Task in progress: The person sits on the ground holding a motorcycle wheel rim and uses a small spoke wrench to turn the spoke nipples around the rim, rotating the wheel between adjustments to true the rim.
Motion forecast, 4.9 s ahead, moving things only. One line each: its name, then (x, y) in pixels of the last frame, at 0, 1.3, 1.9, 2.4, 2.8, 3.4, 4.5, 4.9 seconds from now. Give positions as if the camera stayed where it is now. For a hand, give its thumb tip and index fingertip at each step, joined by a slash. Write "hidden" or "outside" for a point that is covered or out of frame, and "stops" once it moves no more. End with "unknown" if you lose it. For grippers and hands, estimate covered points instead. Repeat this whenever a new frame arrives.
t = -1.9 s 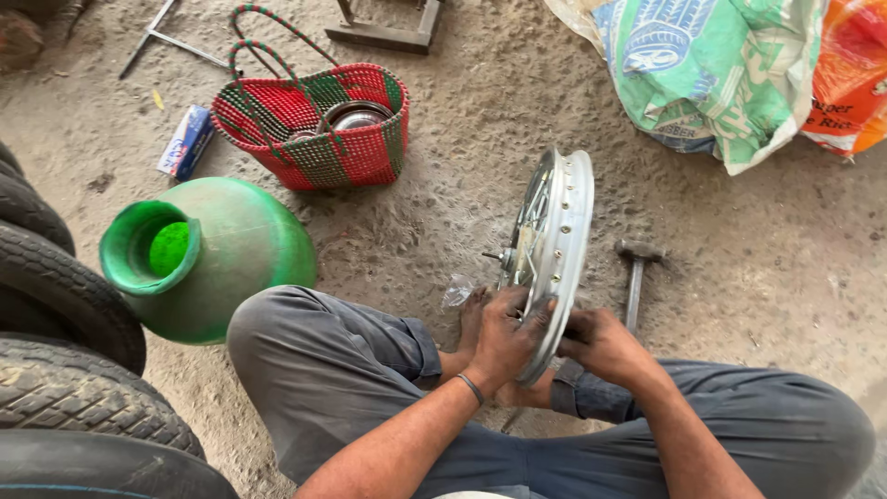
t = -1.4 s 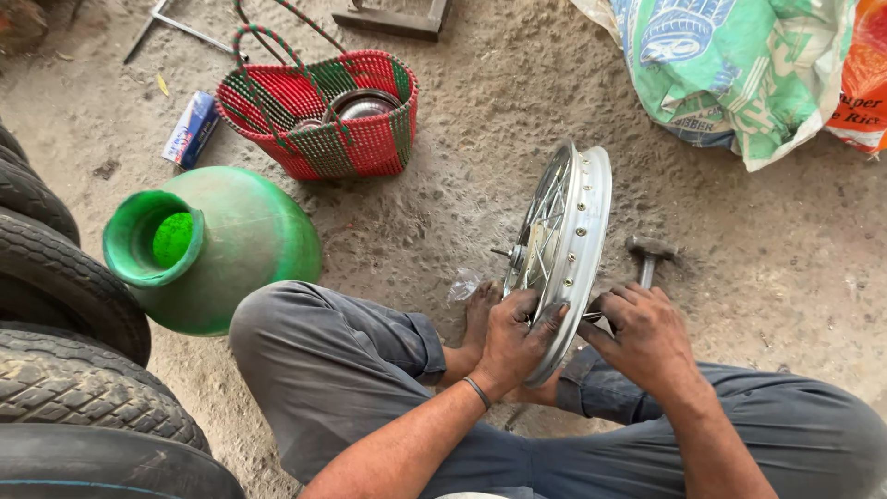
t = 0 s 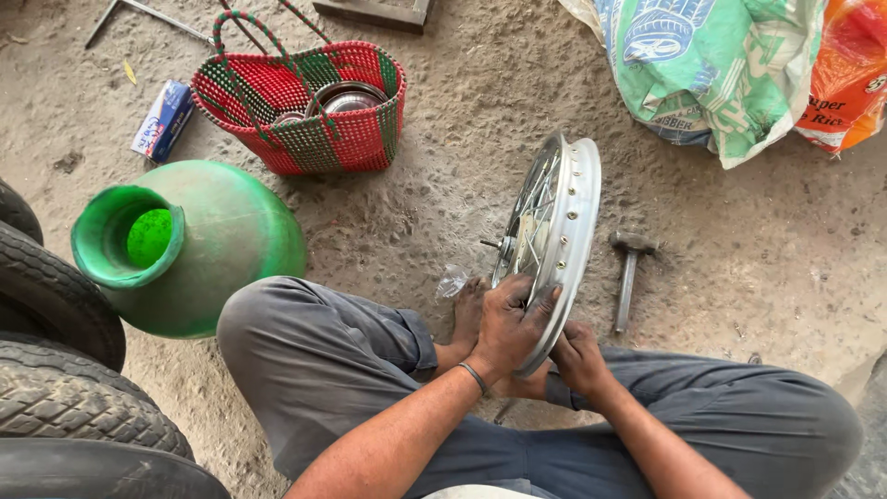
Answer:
silver spoked motorcycle wheel rim: (550, 248) (551, 251) (549, 253) (552, 249) (554, 255) (548, 254) (553, 273) (553, 266)
left hand: (559, 293)/(550, 298) (561, 292)/(551, 295) (559, 296)/(555, 296) (562, 296)/(552, 299) (559, 297)/(550, 300) (550, 306)/(537, 330) (564, 302)/(550, 304) (558, 293)/(551, 297)
right hand: (543, 317)/(538, 337) (547, 317)/(546, 329) (580, 310)/(581, 282) (570, 314)/(589, 308) (571, 307)/(580, 314) (580, 291)/(585, 285) (566, 296)/(561, 291) (586, 288)/(590, 293)

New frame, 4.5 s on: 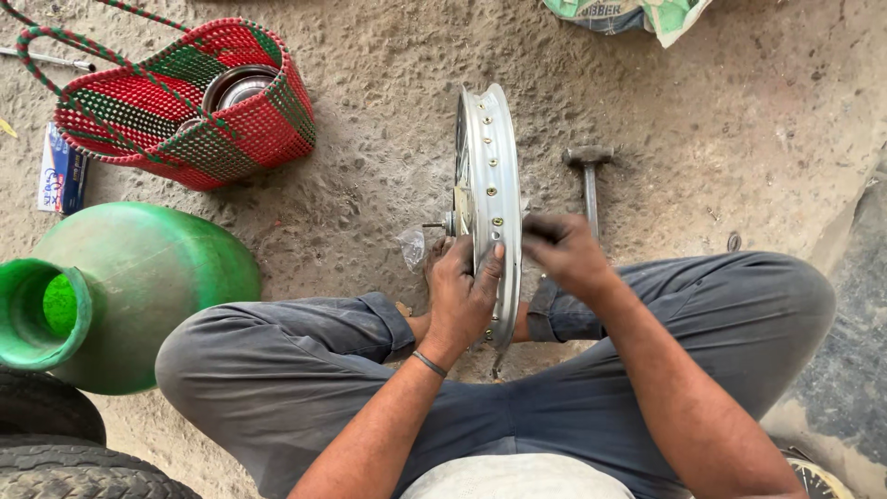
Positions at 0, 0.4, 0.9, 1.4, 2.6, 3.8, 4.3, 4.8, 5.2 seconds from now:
left hand: (502, 246)/(493, 250) (493, 239)/(490, 243) (499, 235)/(491, 237) (501, 237)/(494, 236) (501, 235)/(490, 238) (502, 239)/(494, 232) (503, 244)/(496, 243) (493, 263)/(467, 239) (495, 260)/(486, 239)
right hand: (511, 235)/(506, 232) (529, 222)/(534, 226) (526, 251)/(531, 255) (507, 190)/(501, 174) (531, 266)/(534, 264) (517, 198)/(513, 175) (531, 216)/(542, 214) (532, 210)/(537, 201) (524, 228)/(533, 218)

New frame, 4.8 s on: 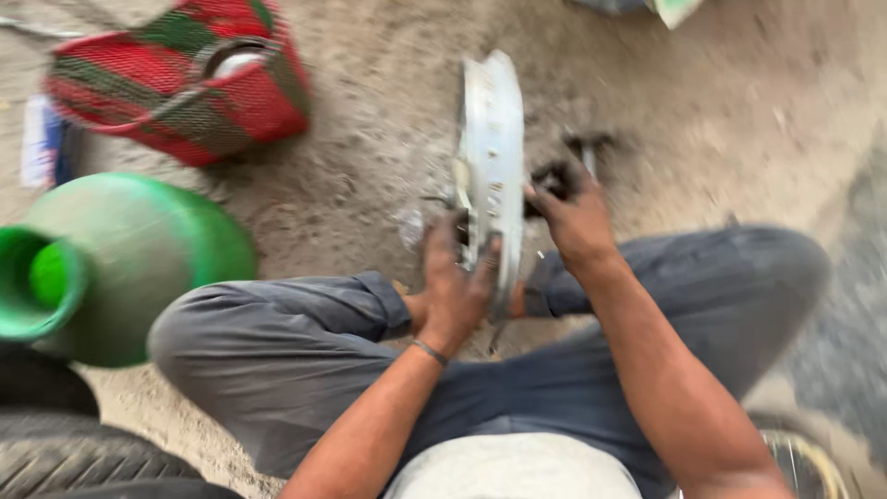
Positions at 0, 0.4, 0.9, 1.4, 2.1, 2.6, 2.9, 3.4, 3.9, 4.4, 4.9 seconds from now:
silver spoked motorcycle wheel rim: (489, 191) (484, 184) (486, 180) (483, 174) (482, 182) stops
small metal spoke wrench: hidden hidden hidden hidden hidden (539, 191) (539, 201) (520, 223) (513, 235) (528, 208) (556, 208)
left hand: (493, 238)/(467, 214) (494, 236)/(486, 216) (500, 215)/(500, 204) (497, 208)/(500, 201) (501, 209)/(500, 202) (488, 250)/(481, 217) (488, 248)/(478, 235) (486, 235)/(476, 208) (489, 239)/(484, 233) (488, 239)/(476, 230) (484, 256)/(470, 214)
right hand: (532, 187)/(538, 178) (524, 204)/(533, 194) (532, 205)/(531, 213) (501, 250)/(521, 244) (525, 225)/(514, 220) (548, 203)/(549, 197) (539, 210)/(543, 203) (505, 224)/(502, 212) (500, 240)/(510, 243) (529, 218)/(528, 207) (555, 193)/(565, 181)

